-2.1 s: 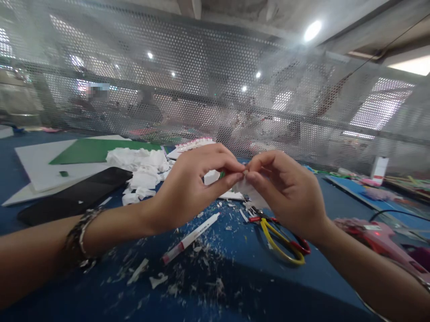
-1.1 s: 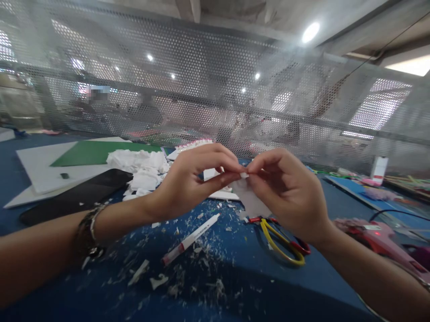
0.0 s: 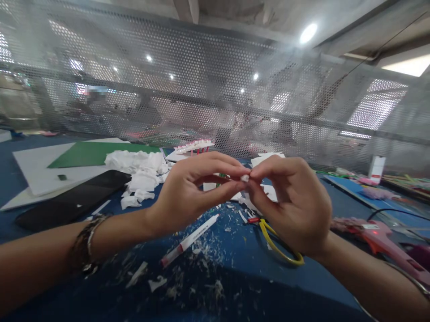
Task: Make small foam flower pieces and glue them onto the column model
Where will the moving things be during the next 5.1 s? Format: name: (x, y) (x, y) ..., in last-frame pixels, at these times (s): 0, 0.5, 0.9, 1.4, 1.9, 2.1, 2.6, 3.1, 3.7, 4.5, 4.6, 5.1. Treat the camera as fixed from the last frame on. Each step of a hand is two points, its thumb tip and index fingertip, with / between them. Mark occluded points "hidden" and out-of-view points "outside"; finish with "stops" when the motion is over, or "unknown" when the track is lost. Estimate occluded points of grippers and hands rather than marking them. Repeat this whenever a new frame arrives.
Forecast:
small thin white foam piece: (247, 185) (240, 197) (226, 233) (237, 249) (236, 252) (240, 250) (239, 253) (230, 255) (235, 259) (235, 266) (231, 260) (235, 263)
left hand: (244, 186)/(252, 184) (237, 176)/(236, 172) (224, 217)/(225, 221) (229, 224)/(225, 228) (229, 231)/(224, 232) (227, 225)/(224, 230) (229, 233)/(225, 234) (226, 235)/(225, 241) (230, 242)/(225, 248) (224, 246)/(222, 251) (225, 249)/(223, 254) (227, 253)/(224, 260)
right hand: (249, 185)/(255, 183) (238, 188)/(235, 179) (235, 231)/(228, 229) (233, 234)/(228, 231) (229, 236)/(229, 227) (237, 233)/(240, 230) (233, 237)/(228, 236) (229, 246)/(224, 244) (233, 244)/(226, 244) (231, 259)/(226, 256) (231, 258)/(226, 252) (226, 251)/(232, 252)

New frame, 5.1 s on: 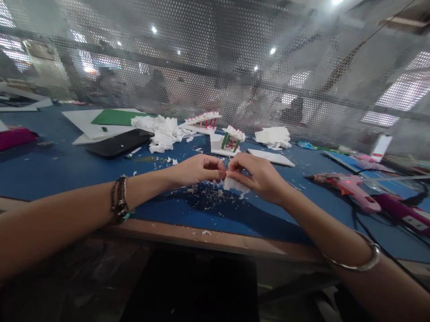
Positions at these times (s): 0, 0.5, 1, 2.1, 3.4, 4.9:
small thin white foam piece: (233, 182) (236, 175) (236, 174) (234, 174) stops
left hand: (228, 177)/(225, 181) (232, 174)/(232, 170) (233, 164)/(231, 163) (225, 162)/(232, 163) (230, 161)/(230, 169) (229, 162)/(230, 172)
right hand: (227, 174)/(232, 177) (230, 167)/(237, 170) (235, 162)/(238, 165) (231, 165)/(237, 167) (233, 170)/(229, 165) (233, 168)/(229, 166)

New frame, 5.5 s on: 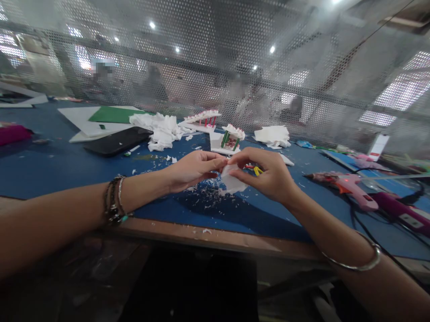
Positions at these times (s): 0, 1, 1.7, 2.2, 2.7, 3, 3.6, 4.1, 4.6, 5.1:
small thin white foam piece: (231, 178) (234, 170) (237, 171) (237, 175) (238, 175) (237, 174) (237, 176) (235, 176) (233, 173) (232, 173)
left hand: (228, 162)/(230, 170) (232, 164)/(230, 166) (233, 165)/(236, 162) (232, 167)/(229, 165) (231, 167)/(229, 166) (229, 166)/(235, 167) (230, 166)/(229, 168) (230, 166)/(228, 171) (229, 166)/(225, 174) (231, 169)/(227, 177)
right hand: (230, 172)/(230, 167) (233, 162)/(238, 167) (235, 162)/(241, 166) (238, 166)/(240, 166) (237, 169)/(240, 170) (237, 170)/(241, 173) (237, 167)/(237, 169) (236, 171)/(230, 167) (239, 171)/(229, 167) (237, 169)/(234, 171)

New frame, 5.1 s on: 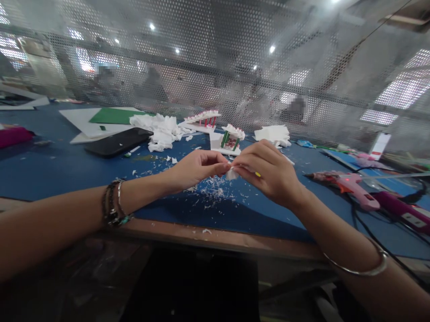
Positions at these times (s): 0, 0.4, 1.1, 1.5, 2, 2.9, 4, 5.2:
left hand: (231, 168)/(227, 177) (231, 170)/(229, 174) (231, 169)/(230, 169) (228, 165)/(234, 167) (228, 163)/(227, 162) (230, 166)/(236, 161) (228, 167)/(234, 173) (229, 167)/(229, 175)
right hand: (236, 168)/(234, 171) (233, 169)/(236, 170) (236, 165)/(238, 169) (235, 167)/(241, 166) (232, 169)/(236, 168) (233, 165)/(233, 167) stops

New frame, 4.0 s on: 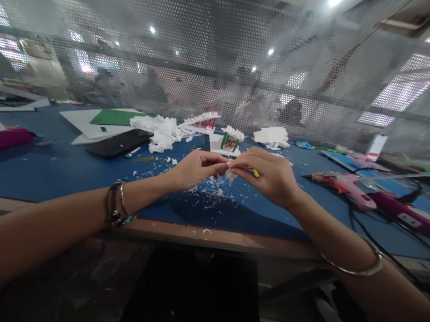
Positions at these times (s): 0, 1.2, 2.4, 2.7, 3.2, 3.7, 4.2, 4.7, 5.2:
left hand: (228, 168)/(234, 174) (229, 168)/(229, 175) (230, 170)/(228, 177) (230, 174)/(228, 178) (229, 169)/(233, 174) (228, 169)/(234, 169) (230, 169)/(225, 168) (230, 172)/(235, 165) (232, 171)/(235, 171)
right hand: (234, 170)/(230, 172) (232, 167)/(232, 170) (238, 171)/(233, 171) (232, 174)/(234, 173) (232, 169)/(240, 172) (236, 167)/(239, 171) (237, 174)/(241, 174) stops

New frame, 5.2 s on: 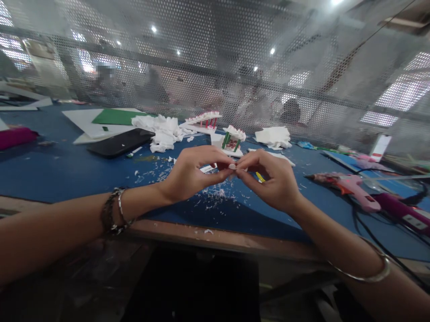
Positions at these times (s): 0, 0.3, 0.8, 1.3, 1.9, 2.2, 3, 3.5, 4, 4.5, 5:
small thin white foam piece: (232, 167) (233, 172) (232, 174) (233, 173) (234, 166) (234, 168) (236, 168) (235, 166) (234, 167) (237, 182) (238, 177)
left hand: (234, 171)/(237, 171) (234, 170)/(235, 170) (233, 171)/(235, 172) (232, 174)/(237, 174) (232, 172)/(237, 169) (232, 172)/(237, 171) (235, 173)/(247, 176) (236, 169)/(238, 167) (234, 169)/(236, 168) (233, 184)/(238, 182) (233, 181)/(238, 179)
right hand: (238, 173)/(240, 174) (237, 179)/(231, 173) (238, 177)/(236, 177) (235, 175)/(239, 176) (239, 172)/(240, 171) (237, 172)/(241, 172) (237, 173)/(247, 174) (241, 169)/(242, 163) (236, 169)/(239, 172) (344, 141)/(339, 145) (350, 197)/(356, 200)

